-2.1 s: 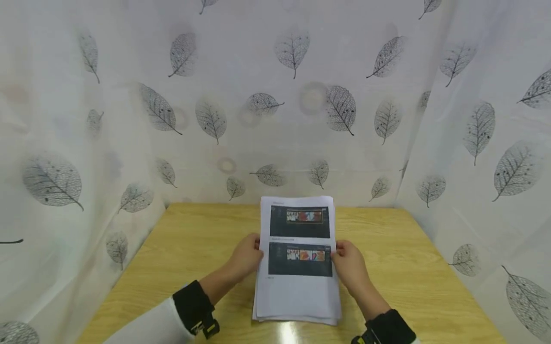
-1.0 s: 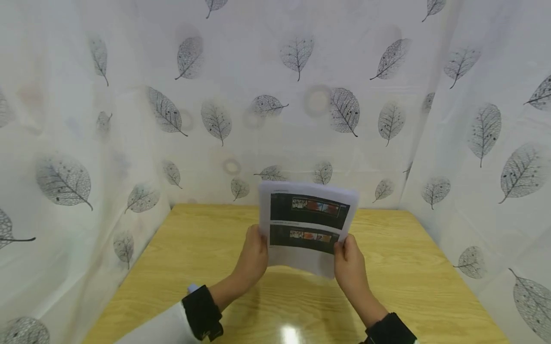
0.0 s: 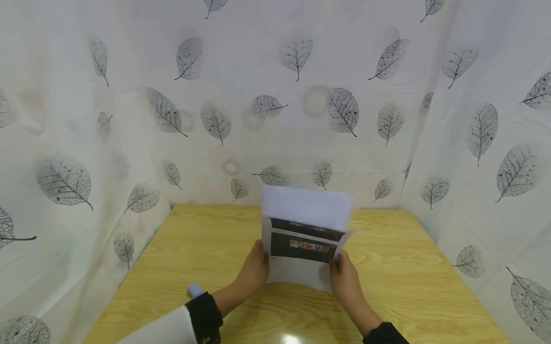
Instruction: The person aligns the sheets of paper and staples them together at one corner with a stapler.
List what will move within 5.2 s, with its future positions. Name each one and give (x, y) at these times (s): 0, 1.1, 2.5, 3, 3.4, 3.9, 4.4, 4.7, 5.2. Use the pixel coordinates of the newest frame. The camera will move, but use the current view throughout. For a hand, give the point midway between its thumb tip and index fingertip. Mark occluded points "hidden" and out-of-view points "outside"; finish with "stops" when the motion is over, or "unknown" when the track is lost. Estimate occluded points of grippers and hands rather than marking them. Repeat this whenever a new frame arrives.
stack of printed paper sheets: (302, 244) (304, 266) (301, 278) stops
small blue stapler: (196, 291) (196, 291) hidden (200, 294) (206, 287) (232, 268) (252, 251) stops
left hand: (265, 247) (271, 265) (242, 274) (198, 301) (204, 289) (230, 268) (251, 252) (263, 240) (267, 236)
right hand: (333, 255) (336, 270) (334, 286) stops

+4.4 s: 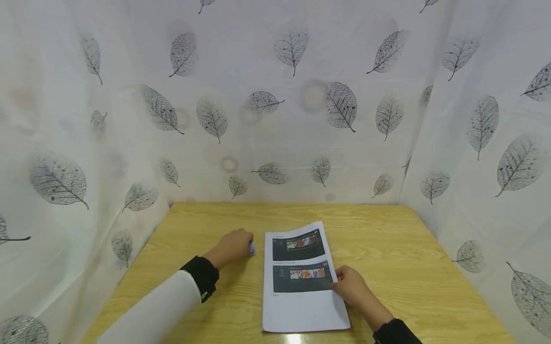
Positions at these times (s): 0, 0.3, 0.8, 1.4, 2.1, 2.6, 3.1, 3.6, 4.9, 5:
stack of printed paper sheets: (301, 274) (302, 274) (302, 275) (300, 277) (300, 281) (299, 282) (296, 284) (294, 287) (298, 289) (298, 289)
left hand: (249, 249) (261, 237) (266, 233) (266, 234) (269, 236) (255, 242) (252, 247) (259, 243) (270, 240) (273, 239)
right hand: (334, 283) (335, 282) (334, 283) (303, 236) (286, 232) (284, 233) (280, 236) (276, 240) (290, 233) (293, 236)

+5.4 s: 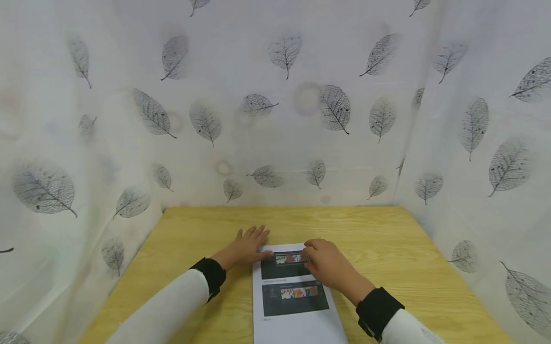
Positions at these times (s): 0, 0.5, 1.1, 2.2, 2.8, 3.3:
small blue stapler: hidden hidden hidden (258, 248) (247, 253) hidden
left hand: (271, 242) (274, 246) (273, 245) (262, 246) (251, 255) unknown
right hand: (303, 260) (316, 288) (318, 299) stops

